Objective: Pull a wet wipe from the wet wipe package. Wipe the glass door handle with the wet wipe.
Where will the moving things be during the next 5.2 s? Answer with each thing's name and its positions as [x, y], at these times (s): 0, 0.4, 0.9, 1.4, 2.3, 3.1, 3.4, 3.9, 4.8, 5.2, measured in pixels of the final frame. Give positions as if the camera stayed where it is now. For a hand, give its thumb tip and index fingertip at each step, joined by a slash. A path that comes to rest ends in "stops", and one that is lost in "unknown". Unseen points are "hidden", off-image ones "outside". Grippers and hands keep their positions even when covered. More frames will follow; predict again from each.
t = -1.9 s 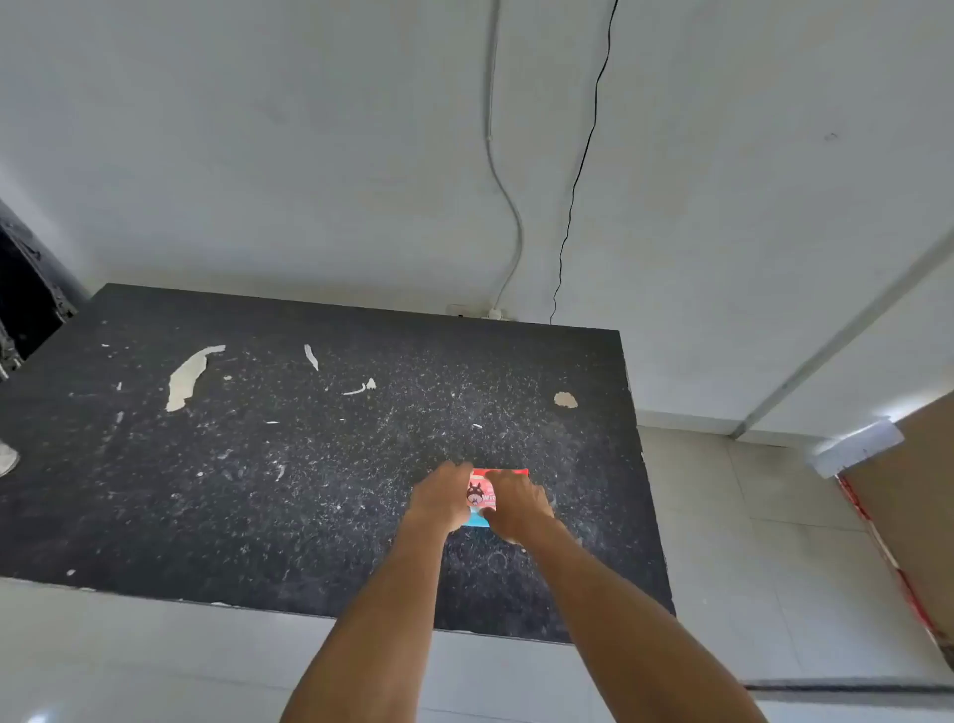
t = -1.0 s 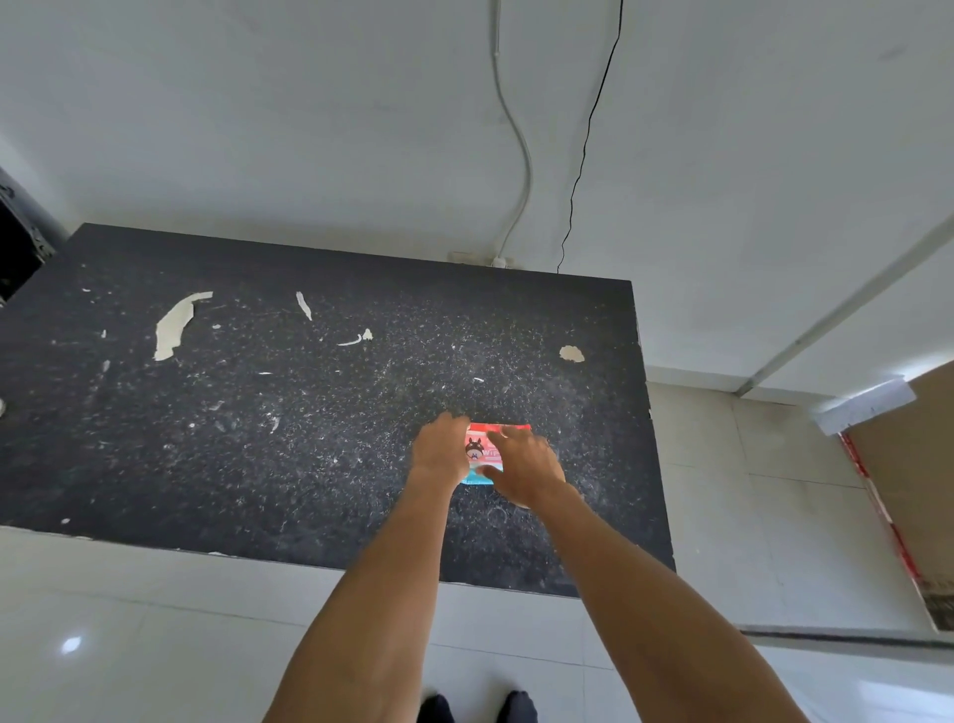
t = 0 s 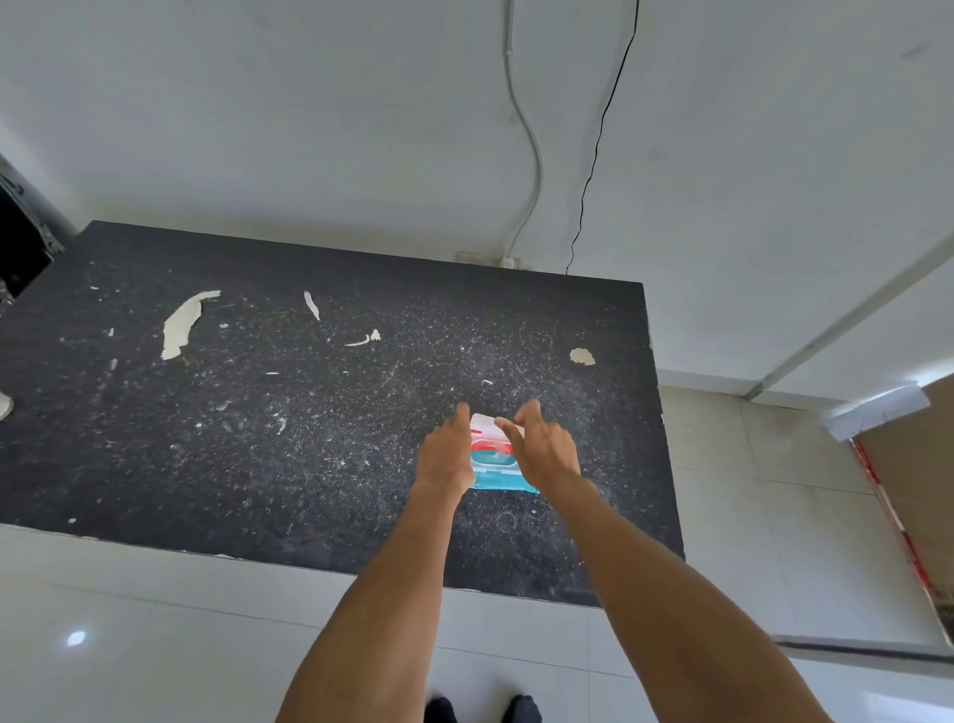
white wet wipe: hidden hidden hidden hidden [509, 435] [513, 490] [514, 506] [516, 492] [605, 241] outside
left hand: [470, 472]/[464, 413] [468, 470]/[474, 423] [468, 469]/[473, 428] [467, 467]/[472, 428] [471, 473]/[474, 428] [482, 473]/[483, 445] [479, 483]/[485, 450] [484, 467]/[482, 441] [498, 212]/[515, 200] outside
right hand: [502, 418]/[521, 424] [523, 444]/[520, 426] [482, 444]/[500, 446] [499, 460]/[490, 455] [545, 432]/[542, 430] [522, 454]/[509, 467] [518, 458]/[510, 457] [519, 449]/[512, 442] [617, 182]/[622, 159] outside

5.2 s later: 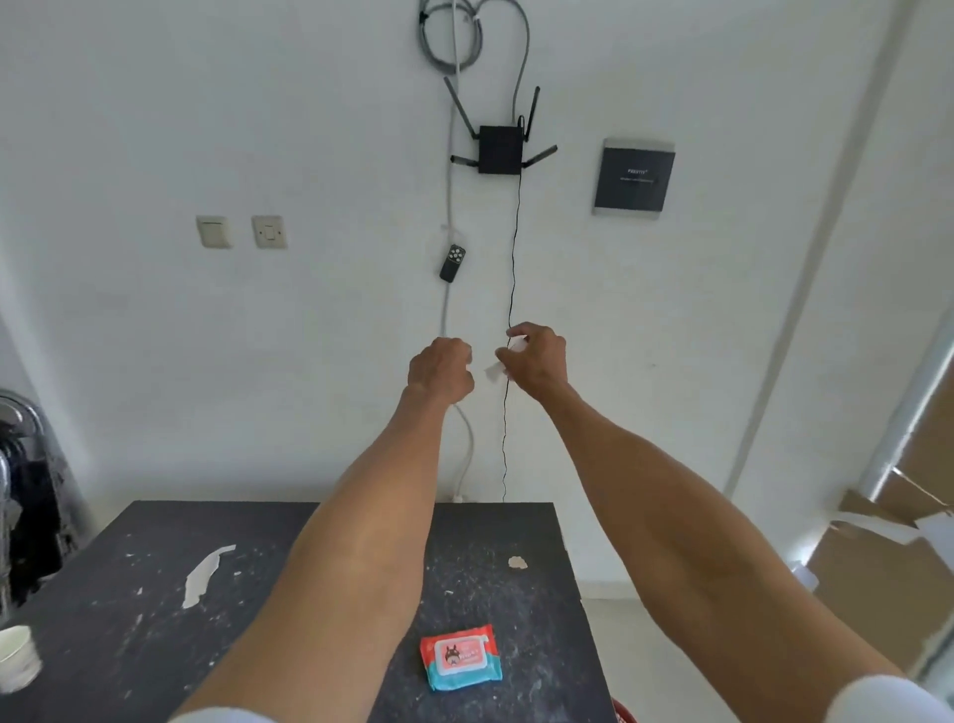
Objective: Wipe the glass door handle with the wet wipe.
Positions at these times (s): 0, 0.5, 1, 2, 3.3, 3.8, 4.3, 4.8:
white wet wipe: [499, 364] [525, 334] [699, 332] outside outside outside outside outside
left hand: [456, 372]/[465, 357] [507, 347]/[514, 328] [671, 340]/[672, 345] outside outside outside outside outside
right hand: [503, 355]/[505, 339] [533, 330]/[533, 310] [700, 343]/[700, 309] outside outside outside outside outside

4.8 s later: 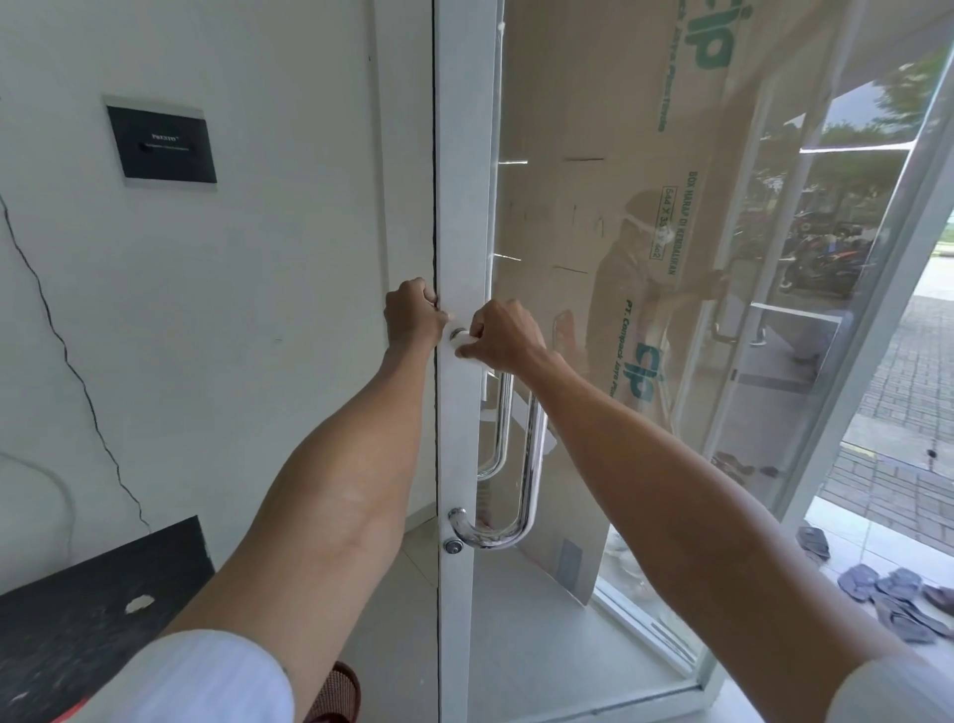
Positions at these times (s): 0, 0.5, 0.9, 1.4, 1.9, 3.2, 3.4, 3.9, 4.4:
white wet wipe: [468, 341] [459, 339] [455, 336] [465, 336] [459, 334] [473, 340] [477, 342] [489, 344] [527, 362]
left hand: [448, 317]/[436, 309] [448, 303]/[427, 286] [452, 302]/[434, 299] [449, 300]/[435, 297] [448, 297]/[435, 297] [445, 312]/[428, 292] stops
right hand: [462, 353]/[475, 343] [470, 347]/[472, 344] [470, 337]/[468, 329] [470, 343]/[465, 334] [463, 337]/[469, 335] [481, 357]/[479, 339] [488, 358]/[487, 337] [507, 356]/[502, 340] [521, 367]/[537, 348]

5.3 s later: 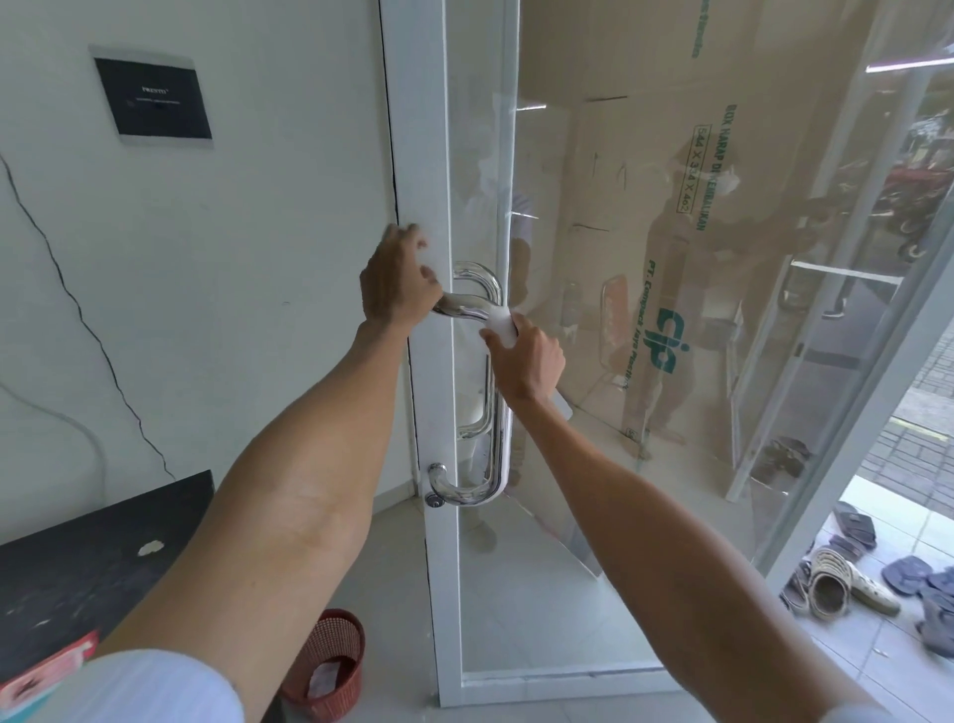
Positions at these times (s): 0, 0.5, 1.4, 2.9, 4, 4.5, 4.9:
white wet wipe: [501, 325] [505, 350] [502, 390] [500, 377] [501, 440] [500, 445] [497, 428]
left hand: [417, 269]/[422, 249] [428, 295]/[449, 291] [424, 304]/[448, 291] [428, 296]/[448, 282] stops
right hand: [485, 328]/[505, 331] [485, 351]/[507, 361] [484, 394]/[505, 399] [480, 381]/[499, 393] [486, 444]/[497, 449] [482, 447]/[493, 459] [482, 427]/[495, 437]

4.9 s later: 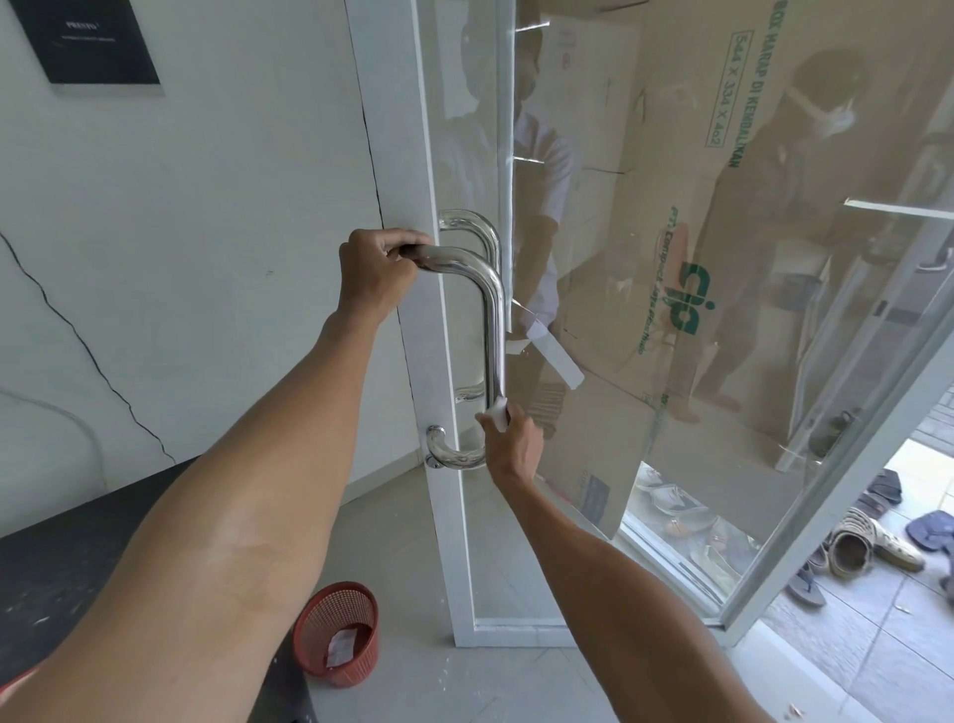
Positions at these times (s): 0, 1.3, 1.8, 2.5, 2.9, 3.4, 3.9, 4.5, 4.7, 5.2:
white wet wipe: [498, 416] [503, 424] [494, 292] [468, 263] [431, 258] [446, 269] [457, 263] [451, 276] [429, 260] [446, 253]
left hand: [407, 264]/[428, 241] [398, 272]/[427, 247] [399, 270]/[428, 246] [401, 266]/[427, 246] [396, 267]/[416, 241] [390, 268]/[420, 241] [421, 262]/[439, 249] [406, 294]/[429, 250] [397, 298]/[406, 250] [423, 241]/[421, 247]
right hand: [480, 415]/[495, 427] [505, 429]/[495, 438] [488, 324]/[478, 275] [461, 268]/[484, 246] [445, 272]/[433, 253] [448, 280]/[444, 250] [443, 292]/[472, 245] [473, 318]/[500, 324] stops

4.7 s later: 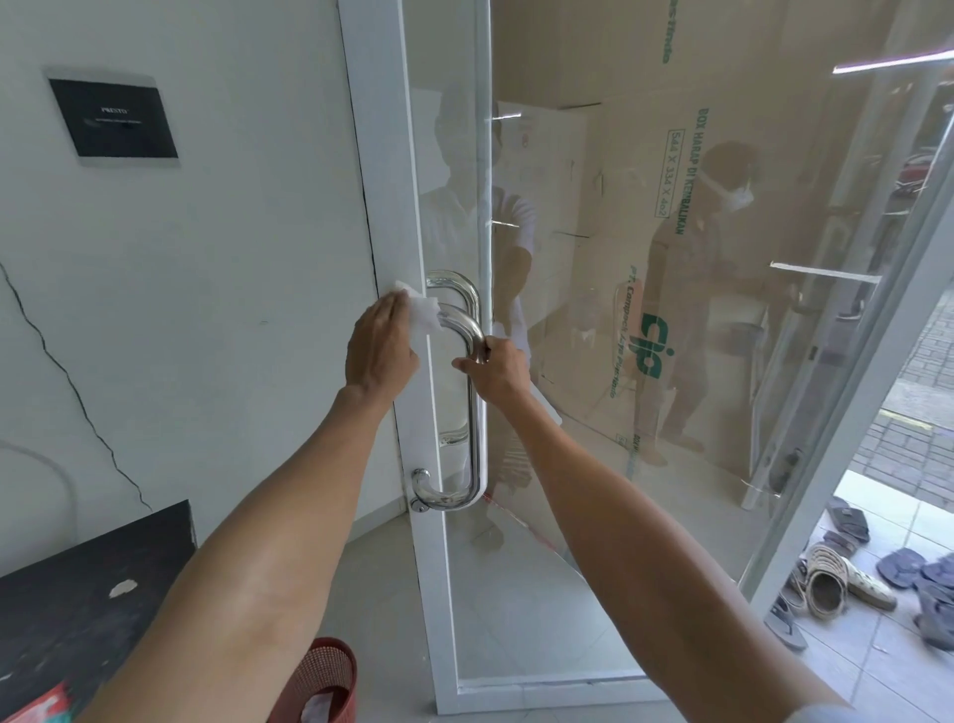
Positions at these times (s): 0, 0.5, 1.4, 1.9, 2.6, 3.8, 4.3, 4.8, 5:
white wet wipe: [419, 310] [433, 305] [448, 322] [485, 390] [480, 389] [475, 383] [478, 437] [477, 427] [479, 444]
left hand: [391, 342]/[399, 302] [414, 295]/[412, 300] [456, 314]/[464, 332] [484, 384]/[467, 396] [482, 389]/[476, 397] [480, 394]/[473, 373] [485, 441]/[476, 428] [488, 431]/[480, 429] [488, 447]/[481, 448]
right hand: [456, 360]/[479, 365] [455, 360]/[478, 365] [486, 358]/[483, 345] [543, 347]/[542, 328] [495, 336]/[496, 329] [464, 339]/[474, 324] stops

